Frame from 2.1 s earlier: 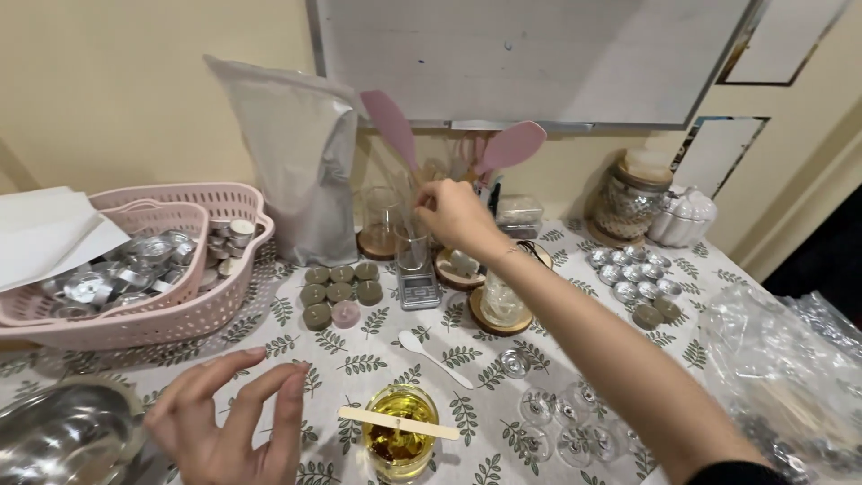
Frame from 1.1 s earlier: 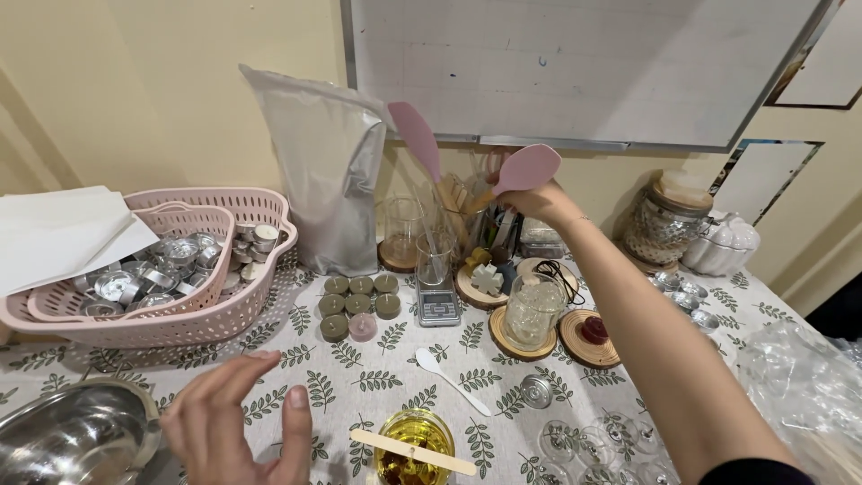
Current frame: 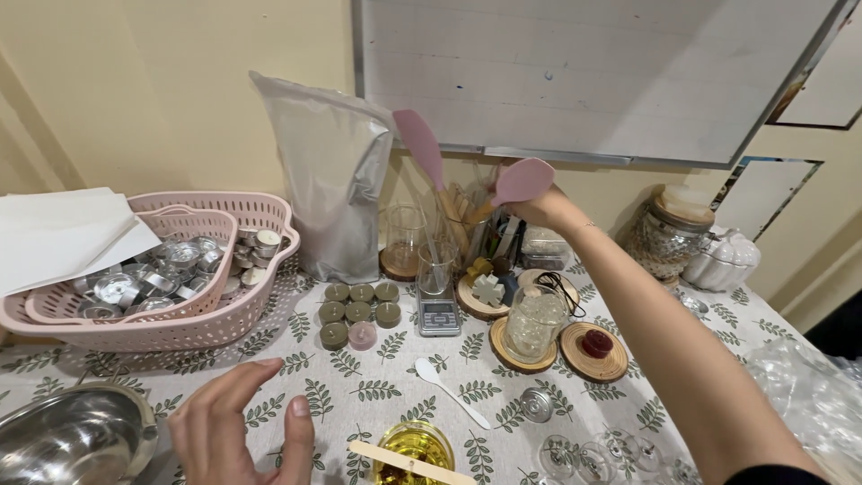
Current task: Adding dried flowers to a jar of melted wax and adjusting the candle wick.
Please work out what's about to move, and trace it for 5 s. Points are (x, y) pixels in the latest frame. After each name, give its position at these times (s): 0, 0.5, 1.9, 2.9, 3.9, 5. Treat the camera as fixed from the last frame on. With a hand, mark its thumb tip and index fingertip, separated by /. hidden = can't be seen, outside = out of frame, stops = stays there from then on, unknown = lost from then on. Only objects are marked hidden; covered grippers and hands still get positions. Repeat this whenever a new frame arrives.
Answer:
thin metal stirring rod: hidden hidden hidden hidden (590, 379) (513, 361)
pink silicone spoon with wooden handle: (508, 193) (483, 181) (483, 200) stops
left hand: (297, 400)/(270, 366) (288, 397)/(259, 369) (269, 404)/(247, 379) (290, 401)/(263, 371) outside (374, 478)/(369, 463)
right hand: (500, 203)/(486, 196) (470, 196)/(470, 191) (474, 202)/(471, 184) (505, 181)/(497, 184) (619, 354)/(601, 315) (541, 330)/(533, 317)

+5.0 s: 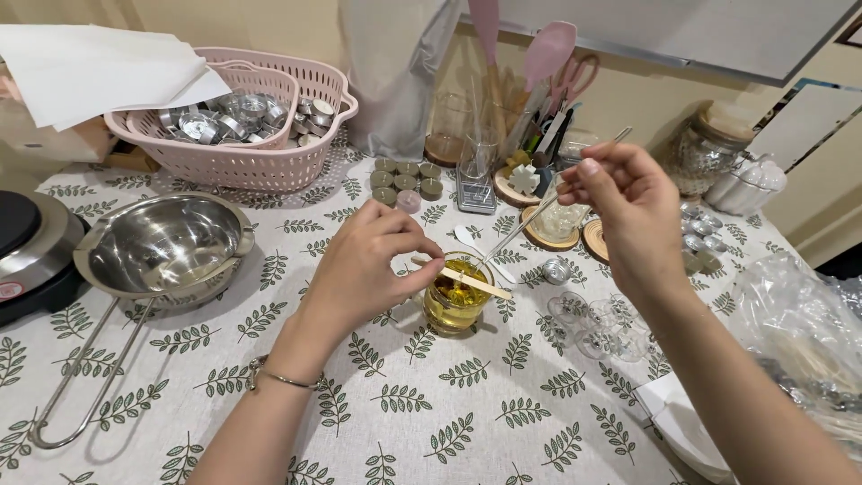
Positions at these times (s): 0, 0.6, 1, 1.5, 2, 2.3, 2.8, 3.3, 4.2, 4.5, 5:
thin metal stirring rod: (558, 194) (552, 197) (552, 198) (562, 194) (532, 180) (516, 180) (516, 180) (518, 181) (524, 184) (542, 188) (550, 191)
left hand: (436, 267)/(432, 256) (437, 267)/(433, 259) (437, 260)/(431, 251) (437, 260)/(432, 250) (427, 247)/(423, 240) (427, 250)/(423, 242) (427, 247)/(421, 240) (430, 248)/(424, 241) (431, 256)/(429, 245) (425, 269)/(427, 256) (428, 266)/(427, 256)
right hand: (589, 164)/(582, 157) (584, 165)/(574, 157) (581, 166)/(573, 157) (592, 161)/(585, 152) (567, 143)/(560, 135) (545, 142)/(536, 138) (544, 146)/(535, 142) (546, 146)/(538, 141) (560, 148)/(552, 141) (583, 150)/(575, 142) (591, 152)/(585, 146)

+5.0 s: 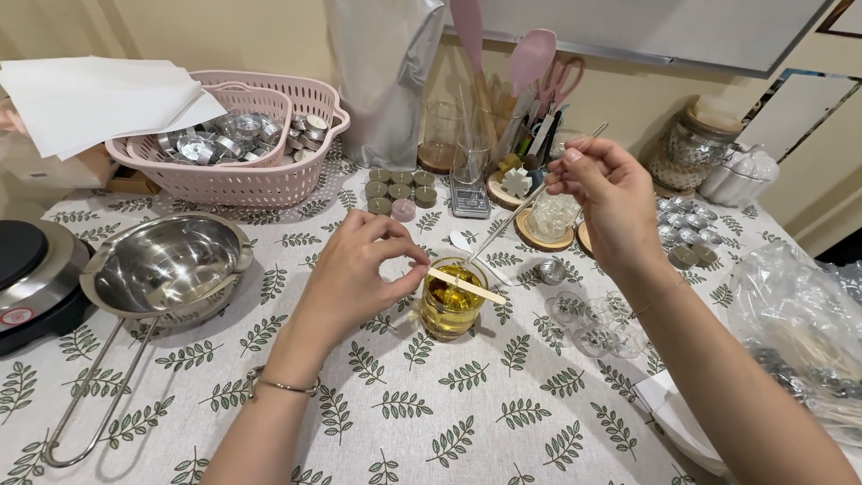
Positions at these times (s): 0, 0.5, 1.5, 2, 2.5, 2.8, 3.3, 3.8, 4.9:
thin metal stirring rod: (536, 193) (533, 194) outside outside outside (833, 372) (766, 329) (720, 305) (710, 297)
white paper tissue: (676, 422) (676, 422) (676, 422) (695, 445) (675, 376) (667, 359) (640, 343) (638, 317) (671, 354)
left hand: (419, 272)/(418, 262) (419, 269)/(419, 261) (617, 446)/(618, 425) (671, 419)/(654, 411) (657, 369)/(653, 371) (642, 359)/(655, 352) (617, 341)/(626, 334) (615, 330)/(614, 367) (637, 381)/(627, 367)
right hand: (573, 153)/(567, 147) (570, 154)/(564, 148) outside outside outside outside (851, 327)/(850, 317) (800, 291)/(790, 290) (764, 268)/(747, 272)

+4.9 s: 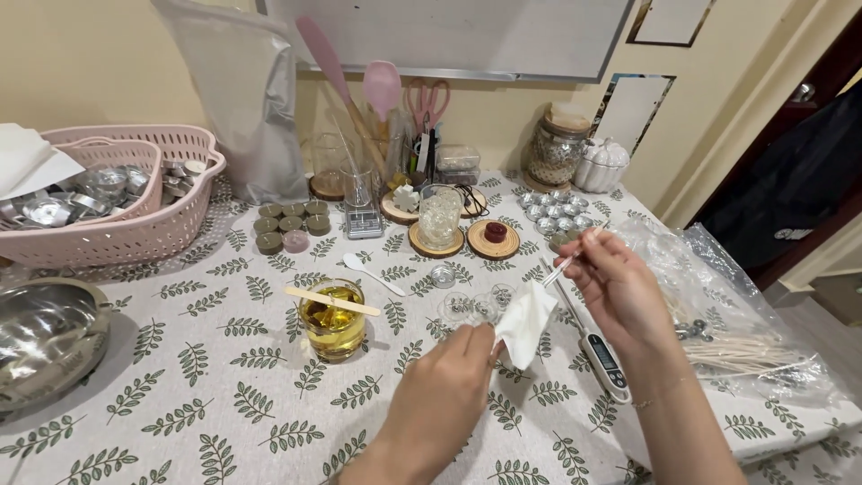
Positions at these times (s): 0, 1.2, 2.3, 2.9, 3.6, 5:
white paper tissue: (525, 322) (457, 338) (492, 373) (521, 378) (441, 388) hidden
left hand: (490, 351)/(485, 341) (436, 373)/(436, 341) (500, 388)/(465, 339) (509, 373)/(504, 347) (359, 382)/(348, 358) (300, 461)/(295, 432)
right hand: (593, 235)/(582, 240) (418, 94)/(421, 94) (519, 365)/(504, 342) (548, 365)/(530, 346) (461, 393)/(461, 390) (488, 395)/(475, 382)

